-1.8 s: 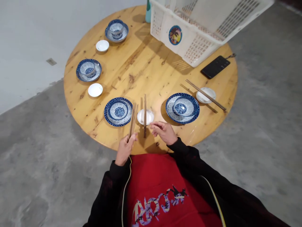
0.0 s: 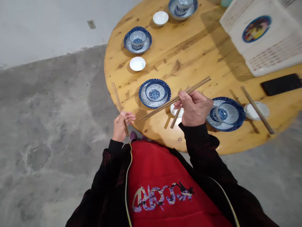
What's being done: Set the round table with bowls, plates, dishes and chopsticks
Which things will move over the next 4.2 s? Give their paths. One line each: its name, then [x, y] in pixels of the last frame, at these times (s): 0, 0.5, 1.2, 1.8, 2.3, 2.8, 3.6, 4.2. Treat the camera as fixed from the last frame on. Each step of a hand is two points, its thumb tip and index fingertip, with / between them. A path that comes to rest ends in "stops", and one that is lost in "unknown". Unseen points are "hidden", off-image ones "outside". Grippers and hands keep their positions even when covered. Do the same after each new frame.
pair of wooden chopsticks: [176, 99] [159, 110] [165, 105] [102, 101] [104, 92] [115, 67] [128, 54] [132, 58]
pair of wooden chopsticks: [121, 110] [132, 116] [125, 106] [101, 101] [99, 89] [113, 72] [110, 57] [110, 55]
left hand: [124, 110]/[131, 114] [135, 117]/[141, 120] [127, 105]/[136, 108] [98, 110]/[108, 117] [97, 99]/[101, 105] [110, 77]/[112, 88] [111, 61]/[111, 68] [110, 61]/[112, 64]
right hand: [181, 91]/[179, 97] [159, 107]/[157, 111] [164, 102]/[162, 105] [99, 92]/[105, 98] [95, 80]/[100, 86] [114, 57]/[116, 63] [139, 45]/[141, 52] [145, 55]/[145, 58]

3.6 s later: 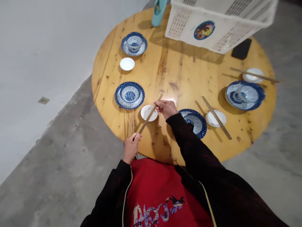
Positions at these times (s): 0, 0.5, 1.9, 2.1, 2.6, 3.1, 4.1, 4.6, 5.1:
pair of wooden chopsticks: [132, 131] [126, 127] [127, 125] [127, 124] [127, 124] [127, 122] [131, 123] [125, 126] [116, 132]
left hand: [139, 135]/[142, 139] [133, 133]/[135, 133] [132, 131]/[135, 131] [132, 131]/[135, 131] [133, 130]/[136, 130] [133, 129]/[136, 125] [135, 129]/[139, 125] [128, 132]/[133, 130] [119, 137]/[124, 136]
right hand: [154, 102]/[156, 105] [155, 102]/[157, 104] [153, 102]/[155, 105] [153, 102]/[155, 104] [156, 101]/[158, 105] [150, 117]/[151, 117] [146, 117]/[148, 117] [150, 122]/[152, 122] [140, 126]/[141, 131]

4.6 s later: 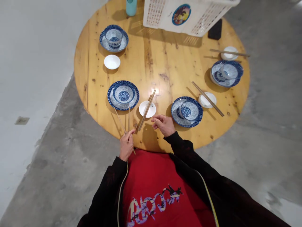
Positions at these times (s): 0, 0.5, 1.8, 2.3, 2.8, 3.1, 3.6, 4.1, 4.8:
pair of wooden chopsticks: [127, 129] [119, 137] [141, 113] [111, 113] [99, 104] [87, 88] [98, 74] [104, 61] [110, 61]
left hand: [131, 134]/[136, 130] [124, 142]/[128, 139] [110, 150]/[110, 141] [65, 153]/[73, 148] [66, 126]/[74, 123] [71, 101]/[81, 103] [83, 80]/[89, 89] [86, 61]/[91, 70] [91, 59]/[93, 66]
right hand: [152, 119]/[153, 118] [142, 125]/[144, 130] [138, 117]/[137, 118] [104, 110]/[108, 112] [85, 99]/[92, 103] [75, 79]/[83, 88] [94, 64]/[98, 75] [104, 50]/[107, 60] [114, 54]/[116, 61]

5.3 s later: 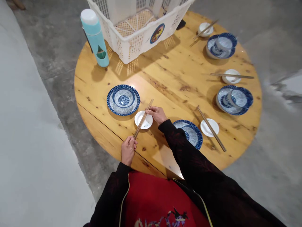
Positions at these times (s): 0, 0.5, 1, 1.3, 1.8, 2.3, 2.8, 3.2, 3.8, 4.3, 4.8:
pair of wooden chopsticks: [143, 119] [144, 119] [143, 120] [142, 120] [142, 120] [142, 120] [142, 120] [142, 120] [145, 121] [144, 113] [145, 112]
left hand: [134, 137]/[137, 141] [136, 137]/[138, 140] [132, 137]/[134, 138] [127, 142]/[128, 143] [124, 141]/[124, 139] [133, 159]/[135, 157] [154, 179]/[153, 177] [158, 180]/[158, 178] [140, 146]/[141, 144] [147, 118]/[142, 115] [145, 117]/[143, 115]
right hand: [145, 111]/[146, 111] [147, 110]/[147, 111] [155, 116]/[154, 115] [158, 133]/[156, 132] [155, 160]/[152, 158] [166, 168]/[162, 166] [180, 179]/[174, 175] [184, 184]/[178, 179] [180, 174]/[176, 172] [183, 170]/[179, 170] [183, 169]/[180, 170]

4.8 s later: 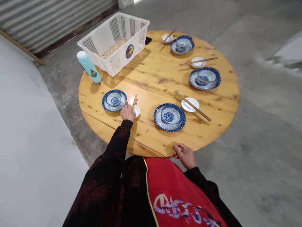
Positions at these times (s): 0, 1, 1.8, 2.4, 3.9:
left hand: [133, 110]/[131, 109] [120, 128]/[118, 123] [149, 132]/[145, 135] [156, 135]/[151, 137] [155, 137]/[157, 132]

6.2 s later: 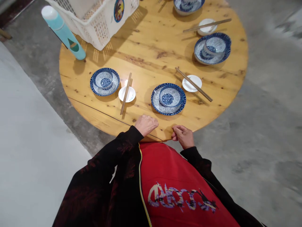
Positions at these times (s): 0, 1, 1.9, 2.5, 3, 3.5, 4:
pair of wooden chopsticks: [126, 93] [125, 92] [120, 90] [149, 96] [195, 94] [191, 83] [196, 85]
left hand: [151, 122]/[151, 123] [124, 102]/[119, 98] [121, 99]/[115, 96] [154, 110]/[155, 113] [203, 97]/[206, 101] [195, 84]/[199, 85] [195, 84]/[204, 84]
right hand: [172, 127]/[173, 129] [171, 127]/[172, 130] [172, 124]/[171, 127] [173, 123]/[171, 126] [233, 139]/[223, 138] [256, 158]/[246, 157] [266, 126]/[254, 129]

